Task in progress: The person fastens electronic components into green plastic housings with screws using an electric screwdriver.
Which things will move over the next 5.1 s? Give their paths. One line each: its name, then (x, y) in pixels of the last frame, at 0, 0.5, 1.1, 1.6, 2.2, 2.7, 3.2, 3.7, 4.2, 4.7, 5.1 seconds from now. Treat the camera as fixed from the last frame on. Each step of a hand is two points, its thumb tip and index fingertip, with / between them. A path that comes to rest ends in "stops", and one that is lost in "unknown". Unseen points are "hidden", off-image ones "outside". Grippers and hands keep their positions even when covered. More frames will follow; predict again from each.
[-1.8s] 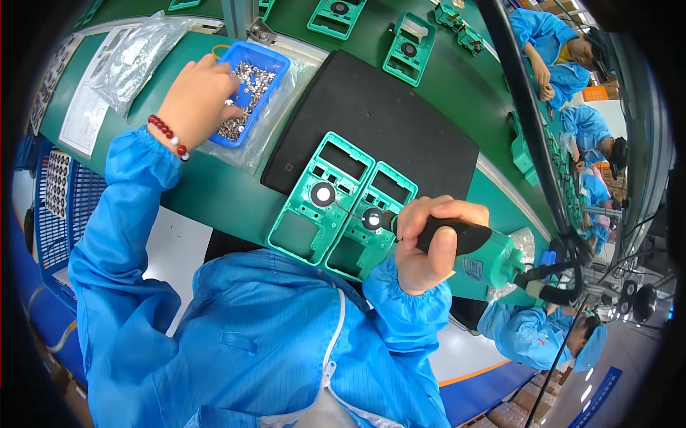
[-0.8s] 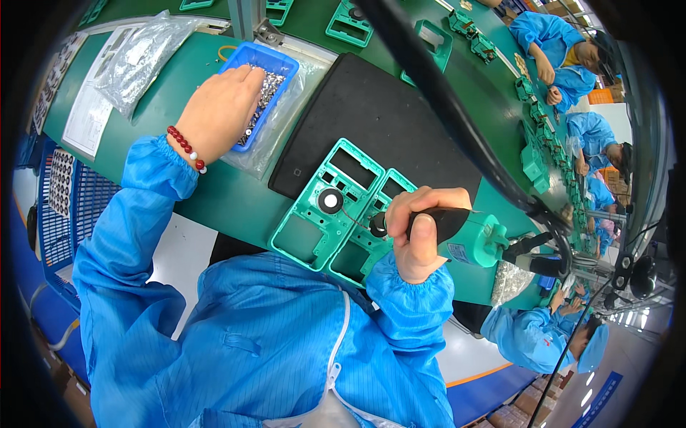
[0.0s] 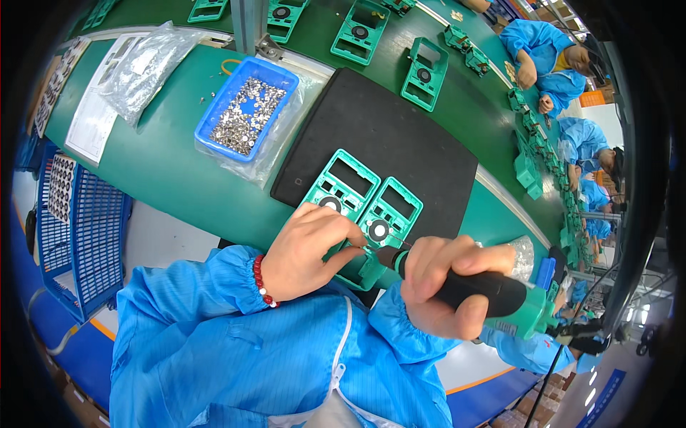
green and black electric screwdriver: (488, 295) (471, 310) (444, 301) (440, 230) (419, 212) (413, 213) (428, 223) (435, 290) (419, 293) (422, 279) (413, 241)
left hand: (357, 252)/(357, 244) (356, 257)/(357, 245) (336, 265)/(351, 246) (252, 124)/(251, 117) (260, 125)/(253, 120) (310, 210)/(318, 198) (330, 238)/(336, 232) (333, 248)/(332, 235) (326, 255)/(341, 235) (329, 246)/(346, 210) (236, 124)/(237, 119)
right hand: (482, 315)/(466, 264) (435, 341)/(452, 273) (396, 330)/(424, 267) (413, 231)/(415, 197) (395, 210)/(396, 184) (375, 208)/(385, 184) (407, 228)/(408, 190) (405, 323)/(424, 258) (367, 321)/(400, 262) (375, 307)/(405, 245) (389, 240)/(397, 210)

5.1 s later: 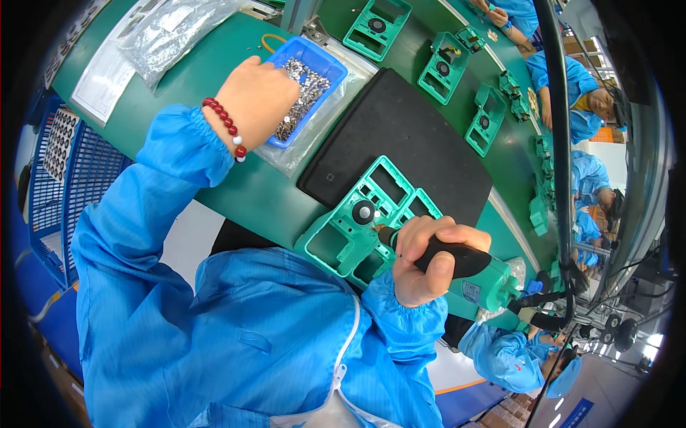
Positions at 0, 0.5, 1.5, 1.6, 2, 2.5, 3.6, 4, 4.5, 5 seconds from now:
green and black electric screwdriver: (463, 266) (451, 264) (448, 268) (452, 269) (483, 317) (475, 327) (450, 213) (423, 219) (497, 280) (499, 305)
green plastic housing: (358, 215) (358, 215) (358, 215) (358, 215) (358, 215) (358, 215) (358, 215) (358, 215) (371, 218) (464, 235)
green plastic housing: (397, 238) (397, 238) (397, 238) (397, 238) (397, 238) (397, 238) (397, 238) (415, 252) (432, 267) (518, 281)
left hand: (272, 106)/(275, 100) (289, 98)/(293, 91) (347, 249)/(363, 231) (348, 250)/(363, 235) (359, 253)/(364, 237) (363, 264)/(363, 251) (348, 282)/(353, 246) (343, 284)/(364, 249) (345, 291)/(362, 265) (436, 270)/(436, 248)
right hand: (444, 264)/(449, 233) (425, 257)/(434, 229) (411, 267)/(427, 230) (420, 271)/(431, 232) (473, 345)/(472, 287) (435, 353)/(469, 298) (401, 204)/(410, 179) (371, 190)/(401, 183) (469, 262)/(501, 253) (484, 301)/(507, 285)

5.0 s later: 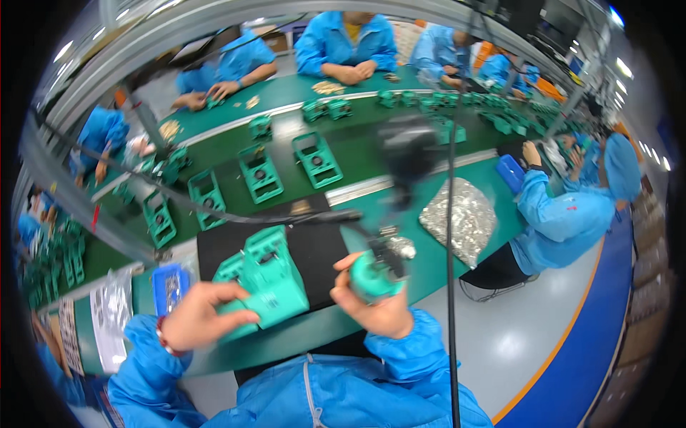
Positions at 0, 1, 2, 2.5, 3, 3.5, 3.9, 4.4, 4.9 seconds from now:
green and black electric screwdriver: (375, 274) (202, 292) stops
green plastic housing: (236, 291) (380, 133) (380, 142) stops
green plastic housing: (274, 276) (408, 132) (406, 139) stops
green plastic housing: (159, 218) (159, 218) (175, 223) (196, 196) (199, 191) (233, 317) (232, 313) (215, 325) (215, 325)
green plastic housing: (207, 200) (207, 200) (207, 200) (227, 189) (233, 183) (273, 312) stops
small clear bag of screws: (401, 247) (401, 247) (401, 247) (401, 247) (401, 247) (389, 249) (372, 287) (278, 354) (191, 317)
left hand: (256, 321)/(253, 307) (391, 154)/(386, 143) (177, 199)/(164, 206) (222, 179)/(204, 186) (212, 179)/(218, 169) (248, 341)/(250, 337) (263, 350)/(266, 344) (288, 368)/(292, 353) (207, 326)/(195, 295)
right hand: (332, 296)/(341, 262) (331, 304)/(333, 289) (342, 300)/(342, 289) (338, 300)/(339, 288) (328, 288)/(341, 258) (399, 257)/(402, 240) (385, 276)/(384, 273) (286, 351)/(278, 337) (202, 324)/(190, 305)

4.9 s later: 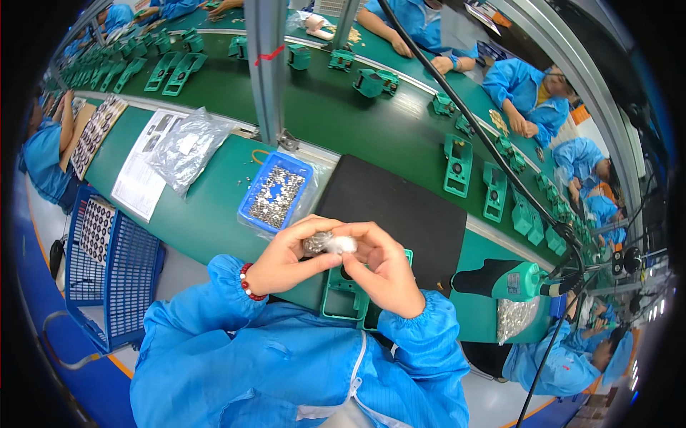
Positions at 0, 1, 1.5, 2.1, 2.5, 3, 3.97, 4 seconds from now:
small clear bag of screws: (326, 244) (259, 219) (231, 232) (258, 239) (280, 244) (285, 239) (256, 177) (258, 176)
left hand: (335, 261)/(345, 225) (252, 206)/(262, 208) (231, 195)/(237, 202) (237, 218)/(243, 222) (274, 217)/(278, 210) (286, 222)/(292, 212) (217, 138)/(233, 130) (212, 132)/(228, 124)
right hand: (340, 261)/(338, 234) (268, 219)/(270, 201) (237, 244)/(243, 228) (250, 249)/(244, 231) (295, 232)/(301, 217) (301, 243)/(297, 235) (273, 225)/(274, 199) (277, 223)/(276, 200)

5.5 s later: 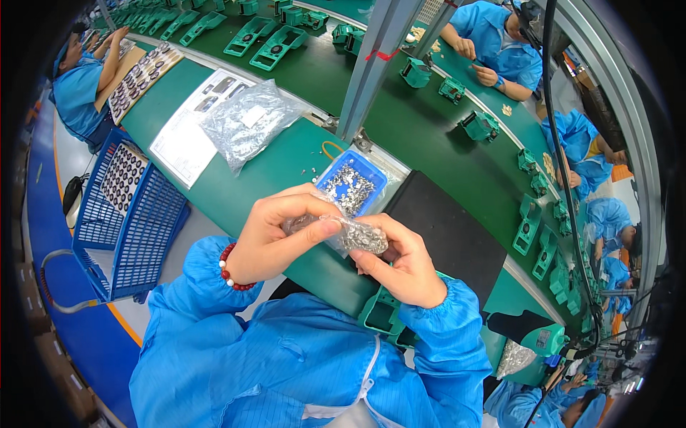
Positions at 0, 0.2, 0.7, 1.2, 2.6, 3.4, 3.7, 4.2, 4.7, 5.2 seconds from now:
green and black electric screwdriver: (527, 331) (527, 331) (527, 331) (527, 331) (527, 331) (527, 331) (527, 331) (527, 331) (527, 318) (481, 337)
small clear bag of screws: (352, 235) (349, 237) (353, 239) (363, 249) (338, 252) (286, 172) stops
left hand: (332, 229)/(340, 224) (330, 233)/(338, 224) (338, 216)/(346, 226) (358, 262)/(364, 245) (335, 228)/(345, 238) (277, 128)/(282, 105) (330, 205)/(336, 194) (348, 193)/(347, 189) (396, 315)/(407, 308) (409, 323)/(413, 310)
right hand: (356, 255)/(348, 230) (356, 257)/(347, 228) (368, 257)/(354, 248) (375, 272)/(365, 253) (359, 284)/(366, 237) (355, 420)/(344, 402) (381, 371)/(372, 347) (516, 364)/(554, 342) (559, 348)/(562, 292) (493, 384)/(490, 328)

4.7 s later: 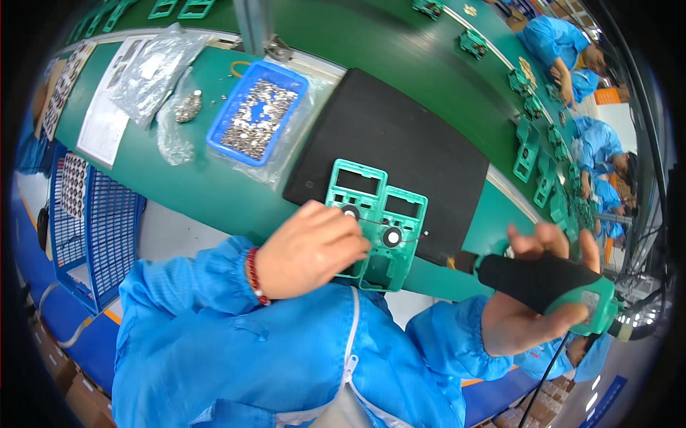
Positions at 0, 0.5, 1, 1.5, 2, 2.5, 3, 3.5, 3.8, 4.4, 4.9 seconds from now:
green and black electric screwdriver: (547, 287) (480, 333) (483, 340) (470, 334) (471, 302) (451, 270) (435, 244) (436, 234) (435, 228) (435, 235) (463, 279)
left hand: (353, 260)/(364, 249) (371, 269)/(372, 252) (364, 270)/(360, 253) (353, 267)/(363, 251) (271, 142)/(273, 129) (271, 128)/(268, 126) (286, 189)/(293, 174) (304, 215)/(307, 198) (333, 247)/(334, 237) (341, 241)/(349, 229) (353, 246)/(348, 232)
right hand: (584, 322)/(583, 229) (485, 389)/(481, 291) (471, 406)/(471, 309) (431, 397)/(450, 300) (471, 350)/(462, 267) (443, 309)/(432, 234) (432, 271)/(422, 207) (434, 259)/(420, 205) (422, 254)/(411, 202) (415, 249)/(415, 201) (453, 334)/(454, 245)

